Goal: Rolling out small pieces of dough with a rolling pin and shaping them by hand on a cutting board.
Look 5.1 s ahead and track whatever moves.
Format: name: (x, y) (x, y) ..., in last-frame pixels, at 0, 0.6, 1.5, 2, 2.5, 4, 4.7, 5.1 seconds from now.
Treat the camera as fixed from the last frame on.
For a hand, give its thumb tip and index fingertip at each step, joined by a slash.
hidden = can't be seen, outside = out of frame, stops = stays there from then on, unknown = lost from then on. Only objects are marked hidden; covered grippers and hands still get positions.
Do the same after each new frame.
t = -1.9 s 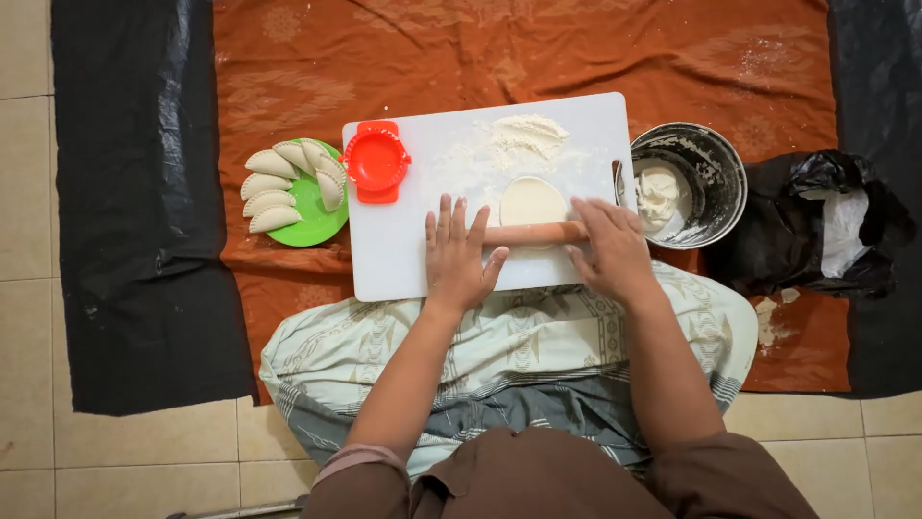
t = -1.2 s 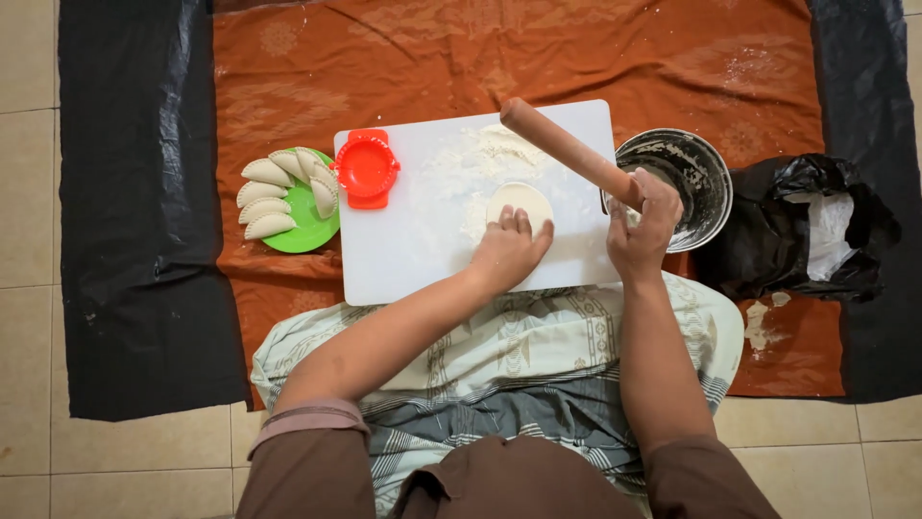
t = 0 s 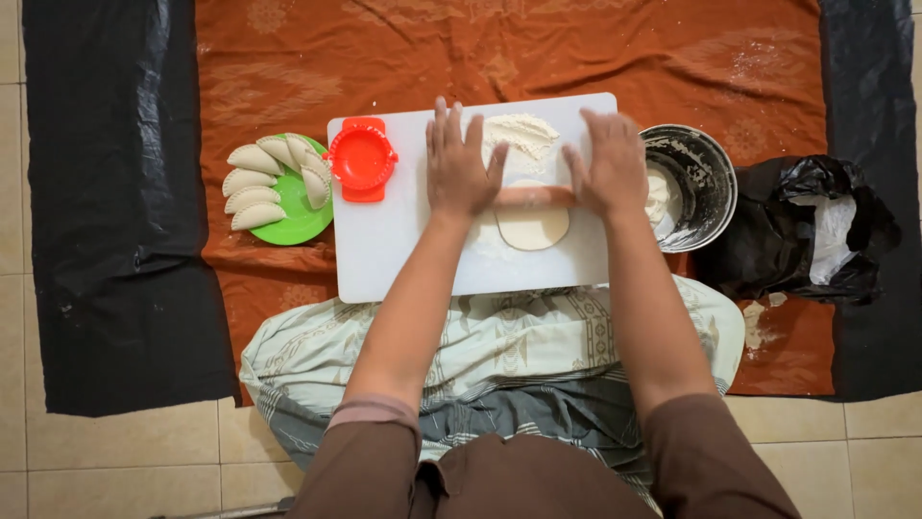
wooden rolling pin: (533, 198) (532, 177) (526, 206) (529, 235) (527, 241) (528, 227) (534, 218) (540, 232)
left hand: (508, 144)/(481, 119) (505, 115)/(475, 87) (502, 175)/(477, 148) (506, 241)/(484, 208) (504, 245)/(480, 214) (505, 203)/(476, 168) (513, 200)/(486, 163) (515, 271)/(503, 241)
right hand: (566, 150)/(581, 114) (574, 106)/(589, 74) (563, 162)/(586, 132) (569, 223)/(579, 199) (566, 233)/(582, 210) (560, 187)/(577, 158) (571, 187)/(585, 155) (590, 248)/(585, 219)

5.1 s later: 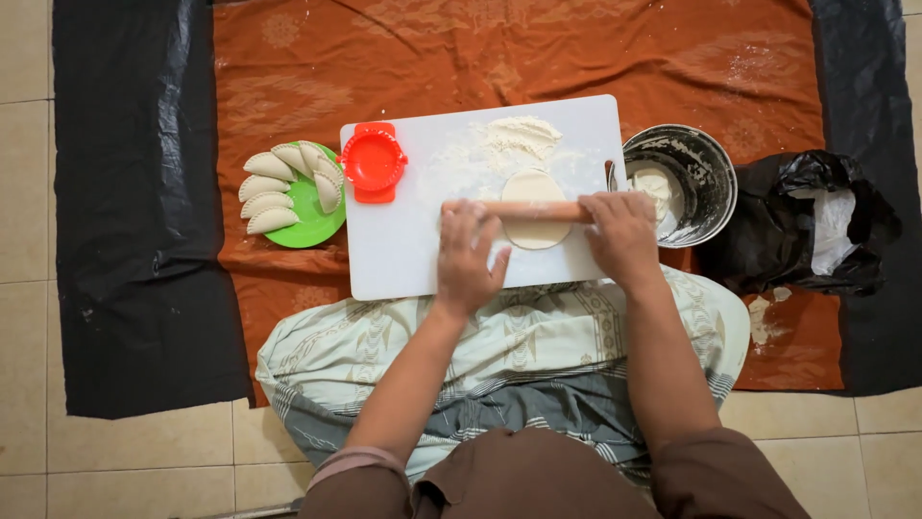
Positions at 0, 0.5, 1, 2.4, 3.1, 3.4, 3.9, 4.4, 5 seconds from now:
wooden rolling pin: (536, 212) (562, 166) (583, 156) (541, 226) (533, 233) (524, 185) (526, 230) (564, 166) (543, 215)
left hand: (511, 246)/(499, 218) (547, 248)/(570, 225) (550, 226)/(547, 228) (517, 221)/(492, 185) (510, 240)/(478, 200) (496, 142)/(469, 102) (478, 240)/(457, 202) (552, 237)/(515, 188) (524, 193)/(494, 158)
right hand: (585, 227)/(579, 197) (604, 200)/(616, 176) (616, 196)/(637, 175) (574, 235)/(576, 198) (563, 244)/(574, 202) (557, 131)/(573, 95) (572, 245)/(559, 208) (605, 206)/(621, 171) (575, 205)/(578, 165)

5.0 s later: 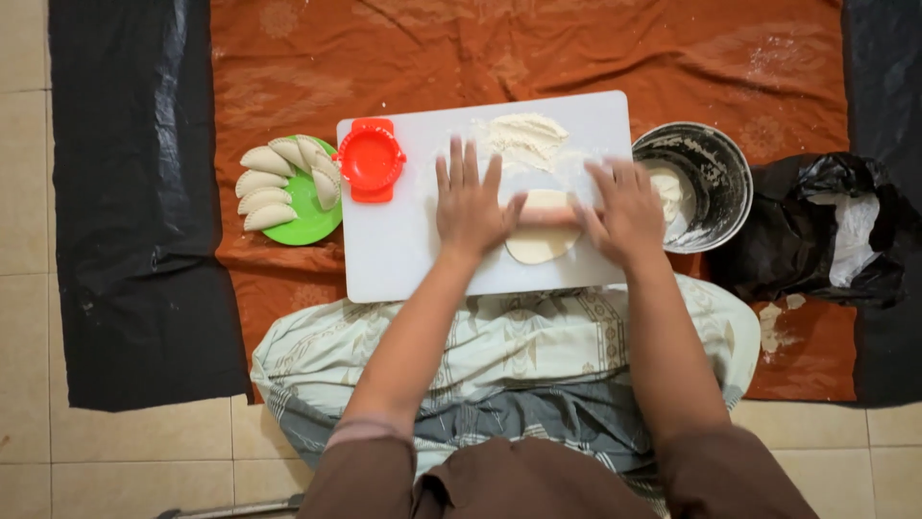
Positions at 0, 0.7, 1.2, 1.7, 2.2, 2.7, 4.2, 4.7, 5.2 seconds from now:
wooden rolling pin: (547, 216) (535, 229) (535, 235) (551, 189) (534, 249) (556, 183) (550, 252) (546, 236) (576, 200)
left hand: (528, 194)/(497, 157) (516, 218)/(494, 178) (529, 239)/(500, 189) (536, 137)/(512, 100) (512, 265)/(492, 215) (545, 254)/(526, 210) (551, 253)/(524, 209) (529, 232)/(521, 190) (482, 242)/(486, 227)
right hand: (580, 207)/(585, 166) (574, 212)/(593, 179) (572, 241)/(596, 203) (593, 129)/(618, 102) (569, 273)/(585, 230) (595, 223)/(614, 198) (595, 248)/(607, 210) (589, 213)/(597, 179) (622, 236)/(636, 217)

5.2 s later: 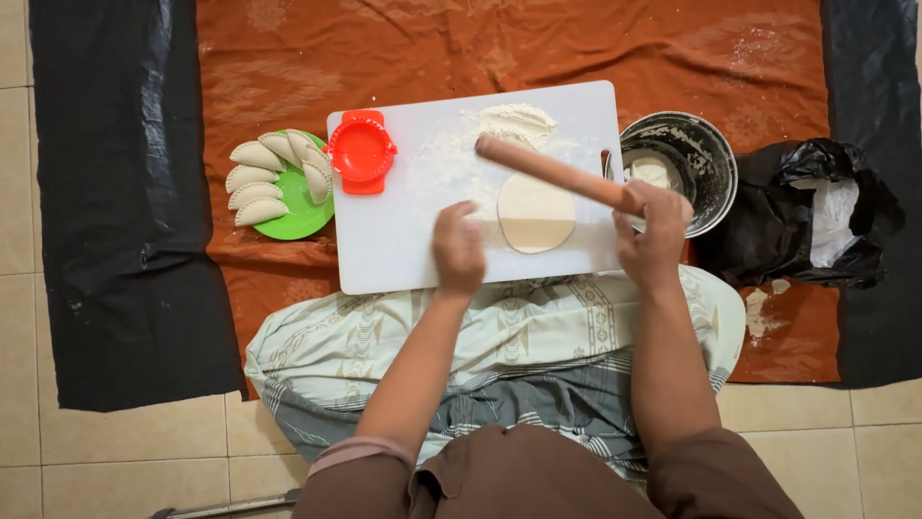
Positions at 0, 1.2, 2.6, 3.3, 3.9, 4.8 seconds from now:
wooden rolling pin: (566, 176) (566, 183) (519, 195) (513, 129) stops
flat round dough wrapper: (536, 212) (536, 212) (536, 212) (536, 212) (517, 214) (524, 220)
red plastic dumpling mold: (362, 151) (362, 151) (362, 151) (362, 151) (398, 215) (484, 200)
left hand: (474, 221)/(477, 207) (451, 208)/(437, 197) (446, 233)/(426, 206) (414, 201)/(400, 185) (425, 242)/(406, 213) (493, 221)/(471, 205)
right hand: (613, 211)/(626, 191) (609, 209)/(620, 188) (571, 204)/(571, 178) (554, 184)/(558, 163) (535, 201)/(552, 185) (559, 195)/(563, 158)

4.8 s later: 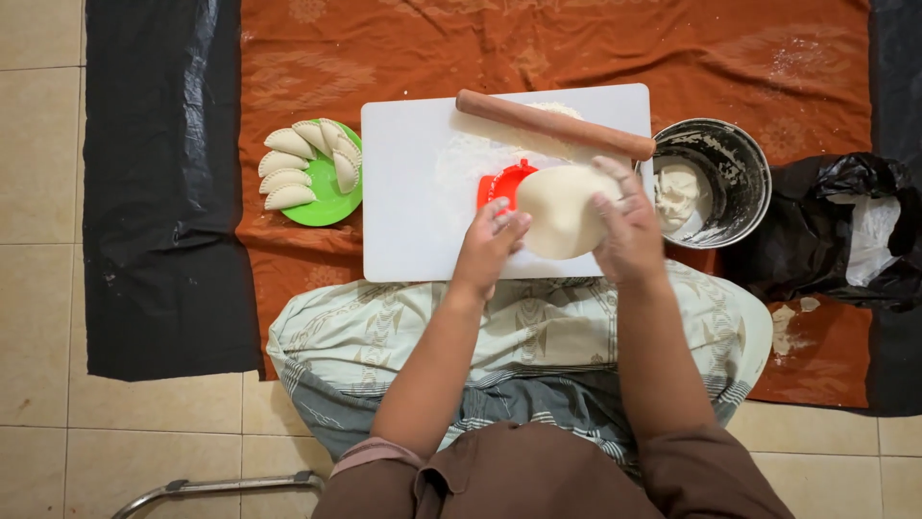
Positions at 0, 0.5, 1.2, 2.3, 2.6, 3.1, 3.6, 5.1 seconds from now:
flat round dough wrapper: (563, 211) (524, 202) (519, 196) (518, 221) (517, 229) (521, 231) (520, 224) (515, 207)
red plastic dumpling mold: (517, 195) (522, 192) (522, 189) (521, 202) (521, 213) (524, 215) (519, 211) (516, 197)
left hand: (526, 215)/(503, 200) (499, 197)/(486, 174) (493, 202)/(471, 178) (514, 208)/(504, 184) (517, 211)/(507, 200) (515, 211)/(509, 195) (512, 204)/(508, 192) (509, 218)/(473, 166)
right hand: (596, 194)/(603, 157) (551, 201)/(564, 172) (551, 207)/(567, 180) (525, 200)/(540, 166) (524, 221)/(533, 190) (528, 217)/(533, 197) (531, 211)/(533, 194) (528, 222)/(551, 165)

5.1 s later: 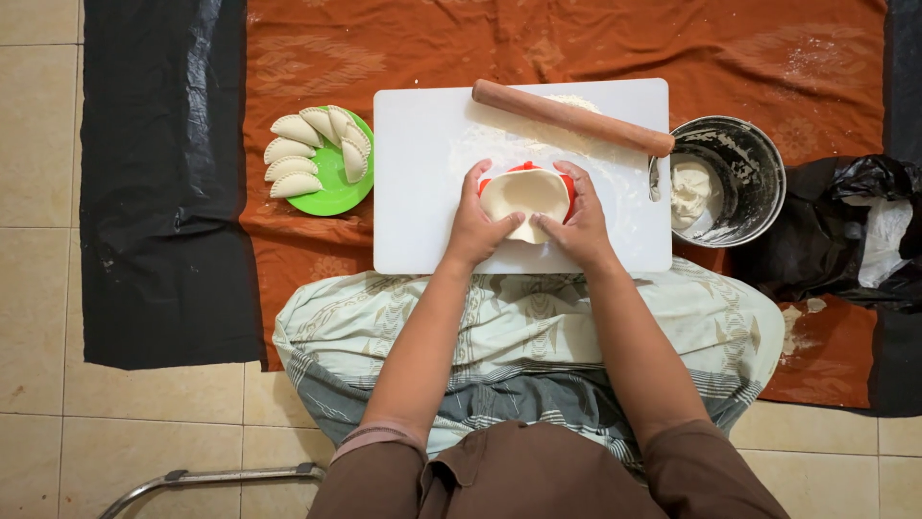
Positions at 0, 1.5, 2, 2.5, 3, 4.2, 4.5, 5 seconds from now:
flat round dough wrapper: (526, 203) (532, 228) (529, 217) (528, 213) (524, 221) (526, 220) (525, 200) (519, 199)
red plastic dumpling mold: (527, 193) (535, 214) (531, 205) (533, 200) (529, 205) (530, 206) (529, 190) (525, 192)
left hand: (520, 215)/(485, 160) (525, 213)/(519, 198) (526, 207)/(502, 180) (529, 214)/(506, 182) (527, 198)/(517, 189) (521, 197)/(513, 193) (516, 210)/(491, 175) (509, 212)/(479, 168)
right hand: (538, 218)/(564, 161) (535, 208)/(549, 200) (554, 213)/(553, 180) (548, 195)/(556, 182) (540, 197)/(545, 189) (545, 198)/(553, 189) (542, 204)/(566, 165) (528, 228)/(564, 160)

